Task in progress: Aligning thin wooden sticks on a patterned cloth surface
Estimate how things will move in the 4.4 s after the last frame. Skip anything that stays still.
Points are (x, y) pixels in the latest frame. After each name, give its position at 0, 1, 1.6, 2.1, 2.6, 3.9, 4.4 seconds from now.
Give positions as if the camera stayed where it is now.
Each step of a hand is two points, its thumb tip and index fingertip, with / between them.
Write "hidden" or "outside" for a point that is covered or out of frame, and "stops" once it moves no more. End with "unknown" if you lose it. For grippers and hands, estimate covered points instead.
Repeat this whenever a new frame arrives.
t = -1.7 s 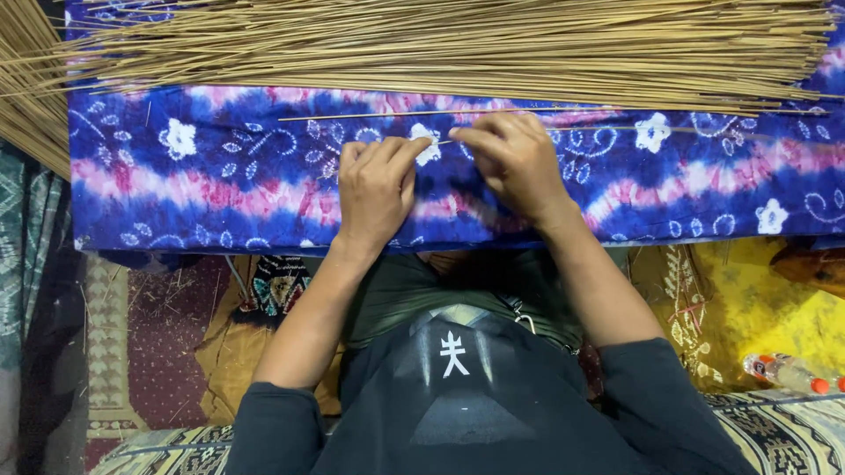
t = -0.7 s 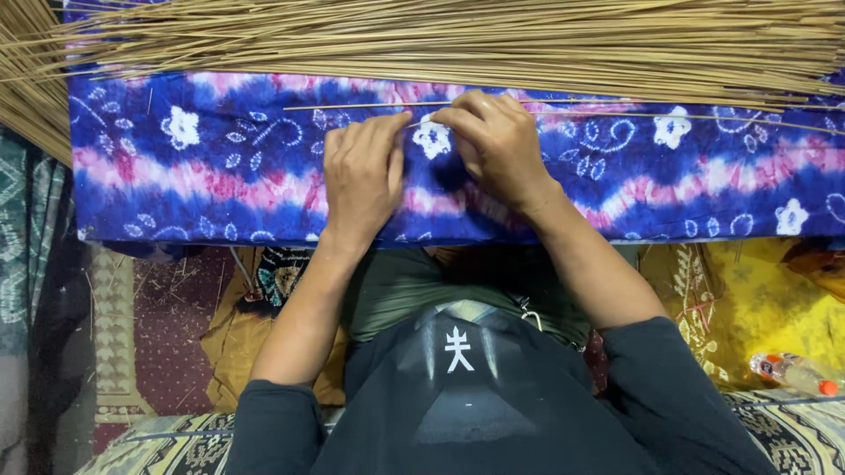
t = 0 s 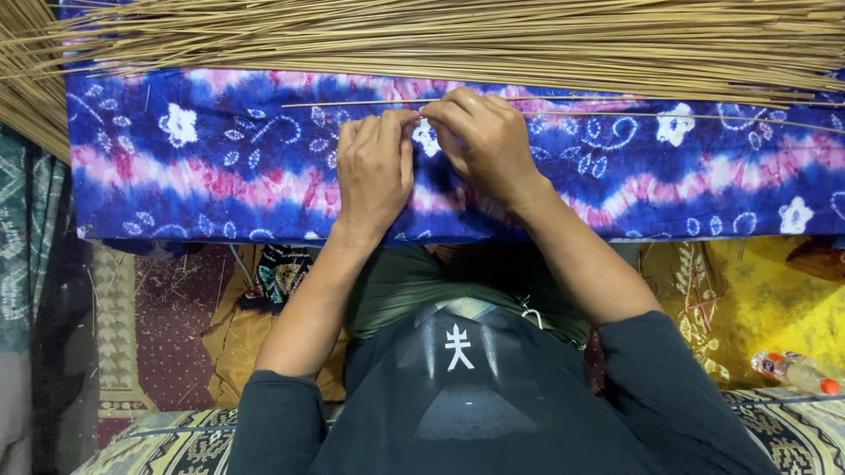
thin wooden stick: (640, 113) (646, 95) (632, 114) (607, 123) (577, 114) (483, 118) (441, 124)
right hand: (433, 116)/(425, 112) (436, 108)/(423, 106) (447, 117)/(428, 114) (441, 126)/(422, 123) (456, 121)/(440, 116) (476, 125)/(454, 116) (470, 124)/(449, 118)

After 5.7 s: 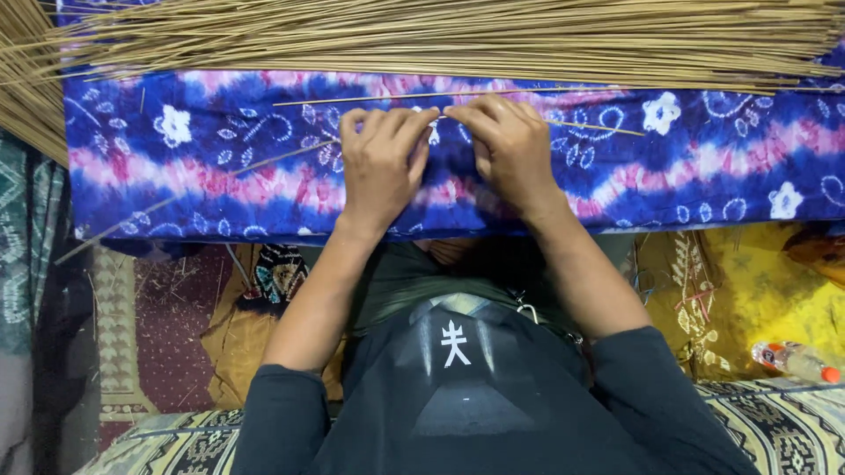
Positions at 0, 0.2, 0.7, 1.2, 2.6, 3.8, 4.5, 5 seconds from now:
thin wooden stick: (343, 139) (330, 135) (295, 142) (257, 160) (282, 140) (298, 143) (397, 123) (484, 118)
left hand: (427, 132)/(441, 114) (405, 122)/(415, 110) (426, 132)/(439, 109) (441, 137)/(458, 115) (431, 139)/(451, 124) (400, 128)/(420, 109) (401, 130)/(422, 119) (385, 138)/(391, 123)
right hand: (471, 121)/(450, 113) (490, 120)/(461, 101) (488, 120)/(470, 114) (491, 136)/(462, 118) (502, 132)/(488, 125) (551, 114)/(534, 104) (519, 124)/(510, 117) (550, 115)/(554, 120)

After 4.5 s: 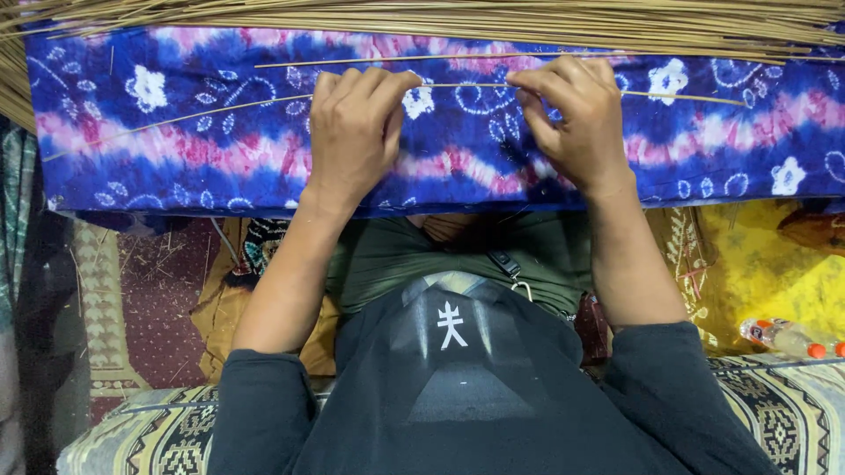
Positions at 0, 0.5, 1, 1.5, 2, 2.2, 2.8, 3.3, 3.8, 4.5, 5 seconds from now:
thin wooden stick: (389, 87) (482, 82) (500, 77) (489, 114) (526, 97) (542, 99) (559, 85) (534, 86) (546, 92) (405, 96) (413, 120)
left hand: (394, 94)/(416, 82) (377, 104)/(382, 86) (332, 109)/(352, 91) (430, 123)/(442, 109) (383, 115)/(383, 103) (384, 116)/(386, 109) (348, 113)/(364, 96) (332, 132)/(352, 129) (318, 128)/(333, 111) (136, 134)/(153, 129) (135, 142)/(147, 137)
right hand: (520, 90)/(510, 82) (553, 80)/(557, 86) (576, 77)/(565, 60) (489, 117)/(478, 109) (550, 96)/(550, 104) (539, 98)/(527, 86) (501, 86)/(484, 78) (473, 107)/(435, 96) (456, 108)/(417, 97) (674, 103)/(665, 82) (710, 130)/(690, 124)

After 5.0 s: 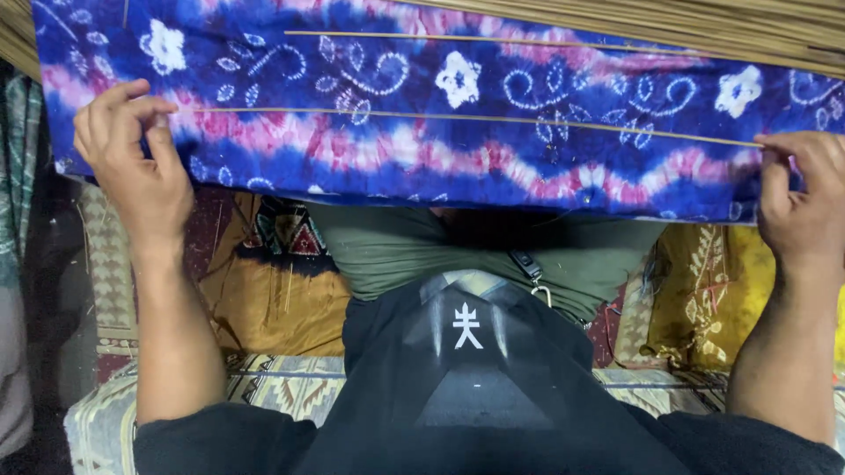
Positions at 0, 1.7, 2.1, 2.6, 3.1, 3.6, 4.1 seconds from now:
thin wooden stick: (462, 117) (474, 98) stops
right hand: (778, 153)/(756, 143) outside outside outside outside outside outside

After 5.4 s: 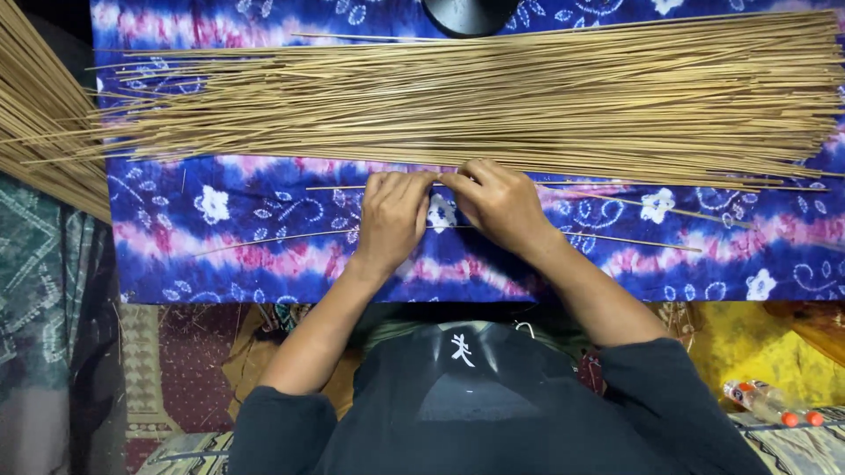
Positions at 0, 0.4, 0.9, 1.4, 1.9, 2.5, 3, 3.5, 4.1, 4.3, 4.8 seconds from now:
thin wooden stick: (647, 205) (640, 205) (633, 212) (636, 214) (644, 245) (603, 228) (565, 222) (525, 206) (509, 218) (493, 207) (480, 214)
left hand: (424, 192)/(438, 177) (414, 189)/(426, 176) (416, 198)/(429, 186) (418, 212)/(430, 196) (421, 228)/(435, 216) (429, 215)/(443, 207) (432, 210)/(442, 200) (433, 206)/(438, 194) (448, 221)/(460, 211) (440, 215)/(451, 205) (448, 225)/(461, 210)
right hand: (459, 187)/(448, 183) (463, 184)/(450, 180) (464, 190)/(450, 185) (472, 201)/(455, 195) (463, 219)/(445, 218) (479, 214)/(461, 210) (479, 202)/(469, 199) (487, 204)/(472, 197) (489, 217)/(473, 208) (508, 215)/(493, 205) (501, 220)/(483, 211)

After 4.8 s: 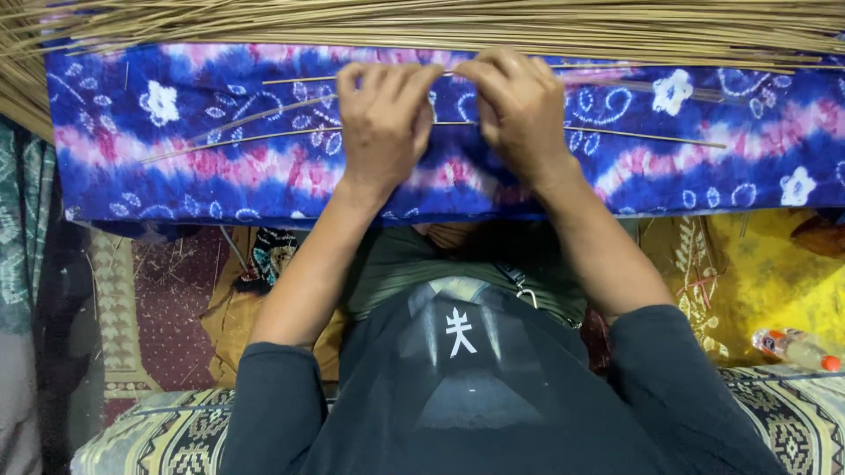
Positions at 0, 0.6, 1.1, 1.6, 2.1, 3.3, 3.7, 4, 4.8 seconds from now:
thin wooden stick: (456, 74) (434, 82) (457, 81) (415, 89) (358, 106) (302, 125) (283, 121) (298, 109) (287, 116)
left hand: (419, 94)/(431, 66) (420, 94)/(437, 77) (426, 100)/(442, 73) (441, 98)/(455, 76) (437, 95)/(453, 78) (455, 98)/(472, 79) (457, 103)/(473, 83) (463, 108)/(473, 100) (438, 111)/(459, 90)
right hand: (482, 83)/(460, 68) (485, 83)/(467, 72) (494, 90)/(470, 78) (491, 97)/(463, 79) (501, 89)/(478, 73) (522, 97)/(495, 78) (532, 91)/(509, 76) (534, 95)/(539, 101) (569, 97)/(557, 94)

